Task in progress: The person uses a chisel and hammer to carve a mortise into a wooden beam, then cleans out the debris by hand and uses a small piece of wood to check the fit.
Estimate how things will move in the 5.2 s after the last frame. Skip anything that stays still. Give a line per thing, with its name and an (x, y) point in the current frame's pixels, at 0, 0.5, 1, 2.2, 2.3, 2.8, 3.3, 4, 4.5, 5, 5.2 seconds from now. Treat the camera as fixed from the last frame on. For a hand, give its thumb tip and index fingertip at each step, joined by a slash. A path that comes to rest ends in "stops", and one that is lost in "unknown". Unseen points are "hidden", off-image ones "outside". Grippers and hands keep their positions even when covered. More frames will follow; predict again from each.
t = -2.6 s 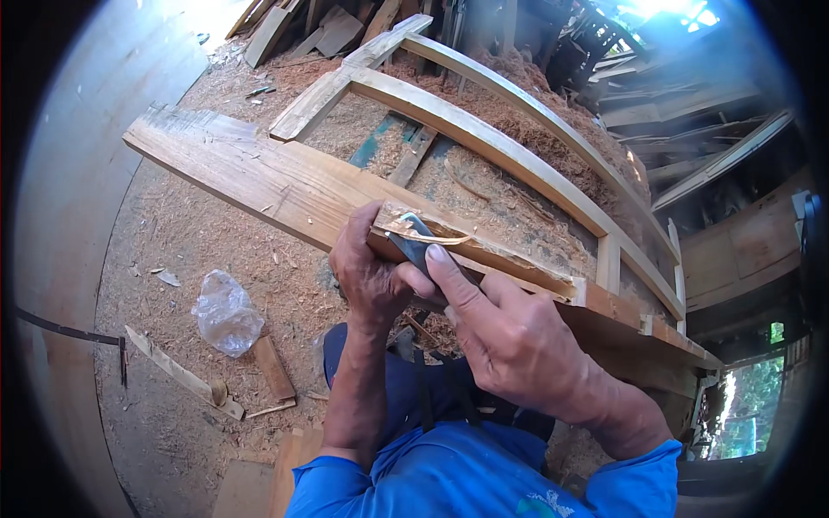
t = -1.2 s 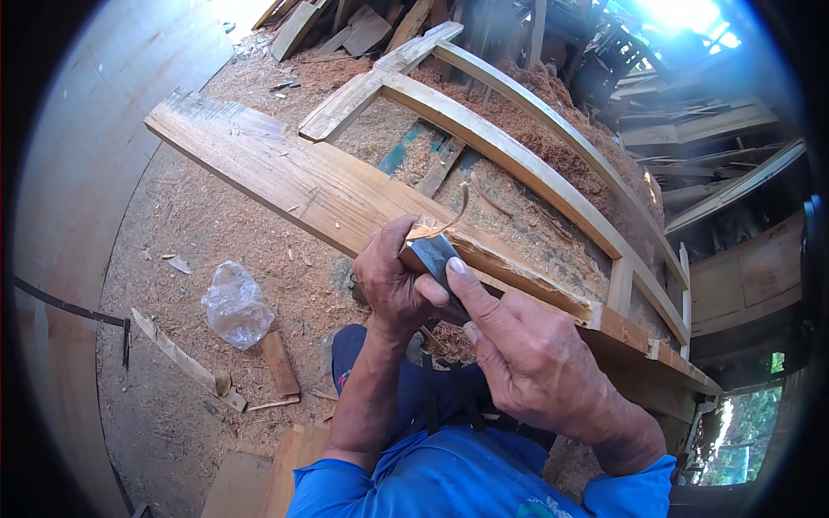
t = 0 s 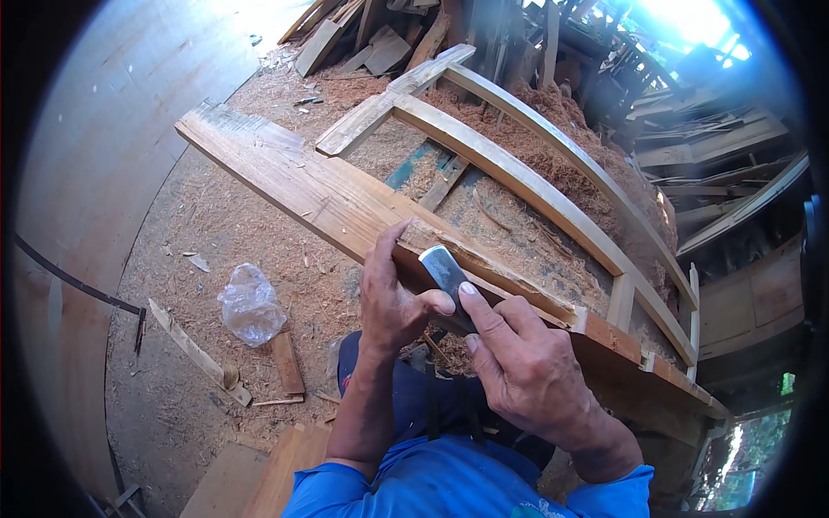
flat steel chisel: (462, 293) (452, 279) (451, 287) (430, 281) (440, 254) (461, 285) (444, 263) (603, 271) (488, 239) (428, 239) (466, 243)
left hand: (455, 312)/(405, 224) (447, 274)/(414, 232) (438, 294)/(402, 224) (388, 261)/(402, 220) (409, 254)/(419, 228) (451, 292)/(414, 231) (407, 259)/(407, 230) (400, 214)/(417, 218) (571, 374)/(548, 309) (600, 338)/(554, 303) (599, 336)/(556, 309)
right hand: (477, 346)/(471, 286) (471, 340)/(463, 277) (469, 342)/(458, 283) (433, 332)/(441, 278) (439, 305)/(450, 254) (480, 348)/(469, 286) (451, 325)/(458, 259) (606, 281)/(599, 263) (497, 254)/(465, 220) (464, 251)/(417, 221) (491, 261)/(447, 222)

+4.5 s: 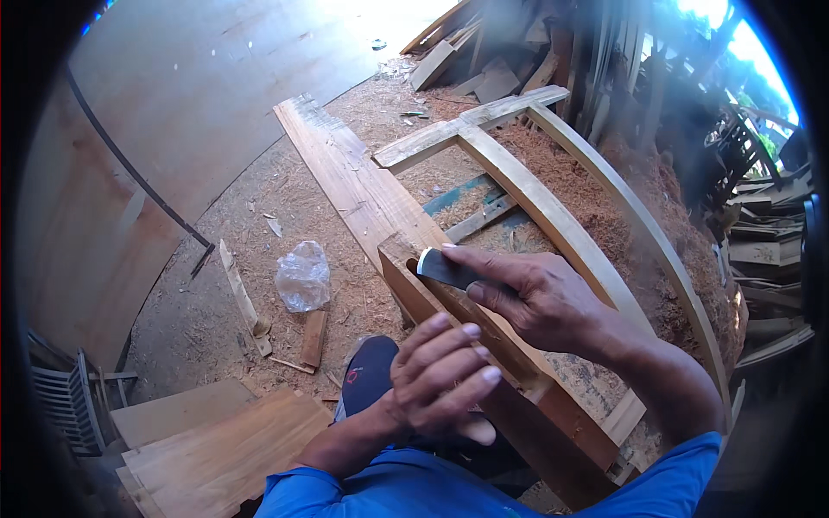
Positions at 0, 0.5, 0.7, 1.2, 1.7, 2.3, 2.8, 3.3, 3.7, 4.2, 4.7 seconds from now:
flat steel chisel: (473, 276) (420, 259) (450, 273) (405, 244) (607, 289) (606, 400) (605, 435) (601, 431) (599, 431) (607, 444) (593, 404)
left hand: (496, 442)/(491, 361) (555, 422)/(528, 366) (552, 419)/(528, 373) (551, 417)/(528, 369) (513, 405)/(521, 386) (499, 414)/(494, 357) (416, 220)/(433, 240) (415, 226)/(430, 245) (412, 219)/(426, 243) (430, 239)/(437, 254) (601, 485)/(684, 468)
right hand: (478, 293)/(455, 251) (451, 281)/(413, 240) (472, 298)/(436, 248) (428, 264)/(402, 221) (604, 302)/(602, 281) (613, 425)/(615, 374) (595, 442)/(574, 398) (584, 448)/(568, 402) (566, 448)/(569, 397) (561, 447)/(571, 406) (621, 479)/(627, 460)

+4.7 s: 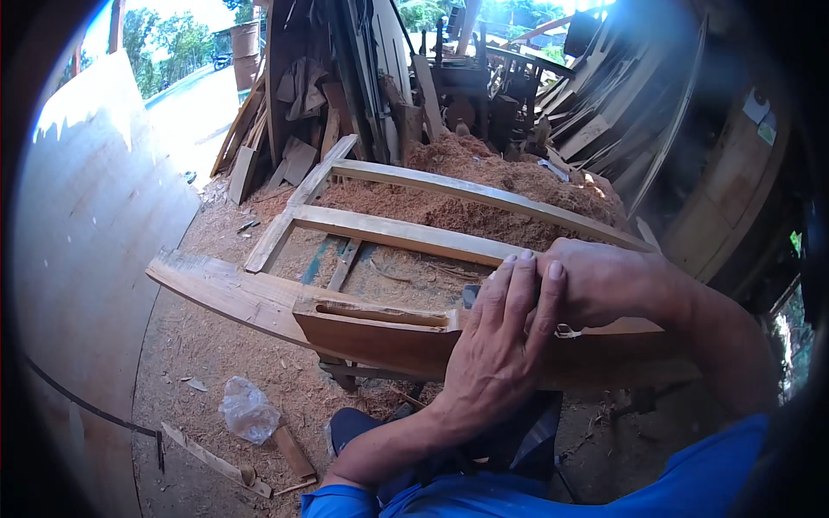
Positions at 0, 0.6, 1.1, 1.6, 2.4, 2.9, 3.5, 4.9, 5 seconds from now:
flat steel chisel: (477, 295) (463, 232) (452, 213) (456, 229) (525, 278) (520, 278) (492, 250) (316, 249) (318, 276)
claw hammer: hidden (561, 470) (554, 475) (548, 479) (692, 303) (612, 251) (650, 236) (575, 252) (561, 247)
left hand: (541, 333)/(560, 267) (501, 256)/(486, 222) (470, 222)/(472, 248) (478, 240)/(469, 259) (532, 273)/(525, 272) (527, 272)/(518, 273) (513, 249)/(493, 260) (288, 219)/(340, 216) (288, 256)/(317, 244)
right hand: (544, 316)/(540, 308) (610, 436)/(601, 441) (547, 462)/(552, 462) (549, 478)/(554, 475) (705, 315)/(720, 246) (650, 241)/(635, 203) (681, 219)/(673, 160) (588, 268)/(575, 223) (578, 251)/(563, 210)

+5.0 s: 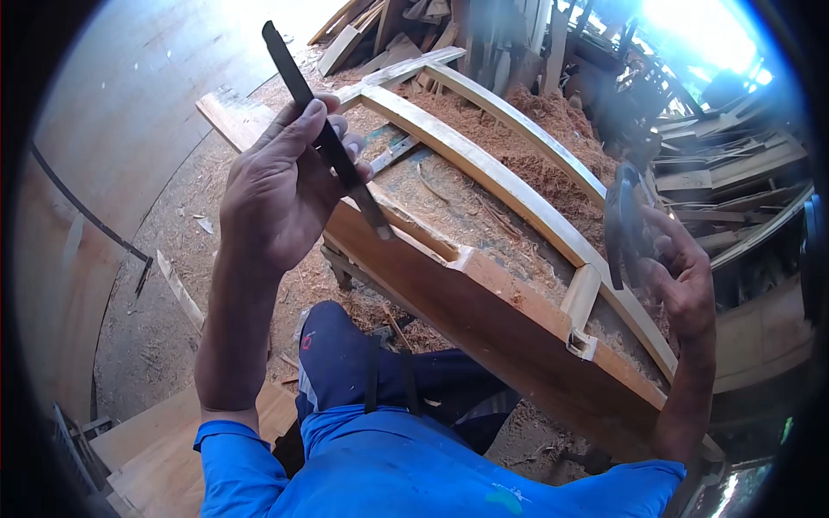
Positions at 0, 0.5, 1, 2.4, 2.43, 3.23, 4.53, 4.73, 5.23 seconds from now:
flat steel chisel: (326, 133) (331, 171) (354, 171) (353, 189) (346, 190) (431, 119) (528, 214) (539, 182) (532, 186)
claw hammer: (631, 240) (501, 57) hidden (224, 109) (201, 107) hidden (582, 209) (775, 219) (708, 191)
left hand: (299, 99)/(341, 100) (345, 155)/(330, 151) (379, 176)/(362, 148) (384, 204)/(363, 171) (387, 203)/(366, 170) (454, 113)/(473, 134) (567, 193)/(529, 225) (572, 186)/(535, 215) (562, 189)/(528, 214)
right hand: (641, 264)/(646, 210) (514, 64)/(506, 28) outside (301, 89)/(292, 61) (304, 85)/(295, 56) outside (656, 176)/(635, 154) (787, 139)/(769, 137) (700, 164)/(678, 131)

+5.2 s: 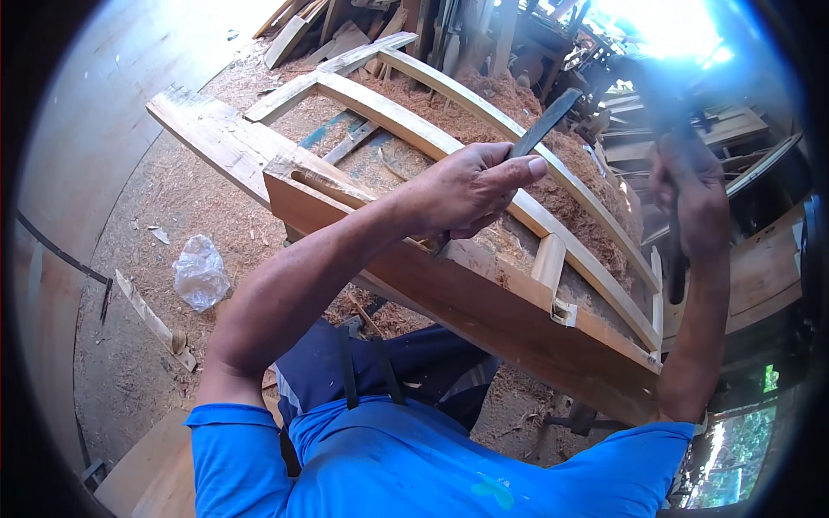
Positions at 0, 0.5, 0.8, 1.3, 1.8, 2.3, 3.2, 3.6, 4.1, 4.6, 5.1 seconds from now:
flat steel chisel: (512, 161) (444, 128) (411, 280) (555, 281) (578, 284) (637, 371) (642, 327) stops
claw hammer: (671, 162) (677, 301) (651, 418) (554, 433) (483, 456) (529, 481) (586, 480) (711, 454) (737, 359) (744, 356) (756, 394)
left hand: (541, 162)/(508, 186) (435, 196)/(428, 156) (398, 258)/(415, 239) (536, 311)/(544, 275) (570, 309)/(566, 281) (661, 395)/(652, 367) (681, 343)/(661, 314) (681, 339)/(658, 315) (679, 339)/(657, 316) (676, 337)/(655, 313) (682, 343)/(667, 310)
right hand: (664, 139)/(643, 111) (666, 292)/(679, 269) (644, 391)/(654, 385) (550, 426)/(553, 424) (480, 458)/(485, 456) (523, 481)/(527, 477) (587, 479)/(595, 472) (727, 440)/(741, 418) (752, 350)/(747, 329) (757, 354)/(758, 319) (771, 392)/(784, 351)

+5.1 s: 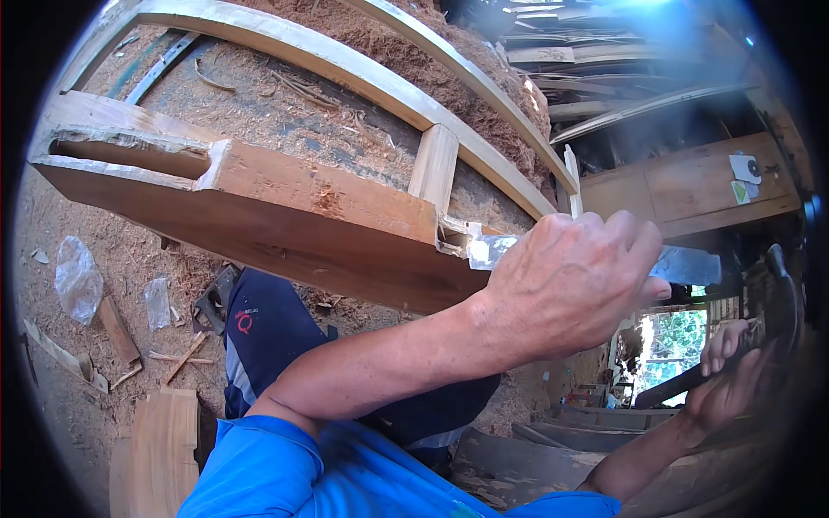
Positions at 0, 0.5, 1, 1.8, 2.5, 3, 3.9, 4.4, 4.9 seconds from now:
flat steel chisel: (596, 259) (567, 279) (567, 262) (568, 246) (562, 246) (547, 252) stops
claw hammer: (736, 352) (690, 384) (675, 386) (675, 372) (653, 308) (631, 313) (628, 309) (631, 305) (621, 306)
left hand: (659, 292)/(632, 238) (614, 315)/(601, 266) (616, 296)/(600, 247) (622, 269)/(591, 235) (615, 266)/(579, 240) (604, 275)/(566, 251) (602, 276)/(569, 247) (608, 281)/(578, 248) (597, 277)/(563, 247)
right hand: (754, 355)/(769, 309) (707, 392)/(721, 353) (688, 396)/(703, 361) (690, 379)/(711, 345) (666, 302)/(668, 269) (644, 314)/(649, 283) (648, 317)/(659, 281) (656, 321)/(668, 286) (638, 312)/(642, 281)

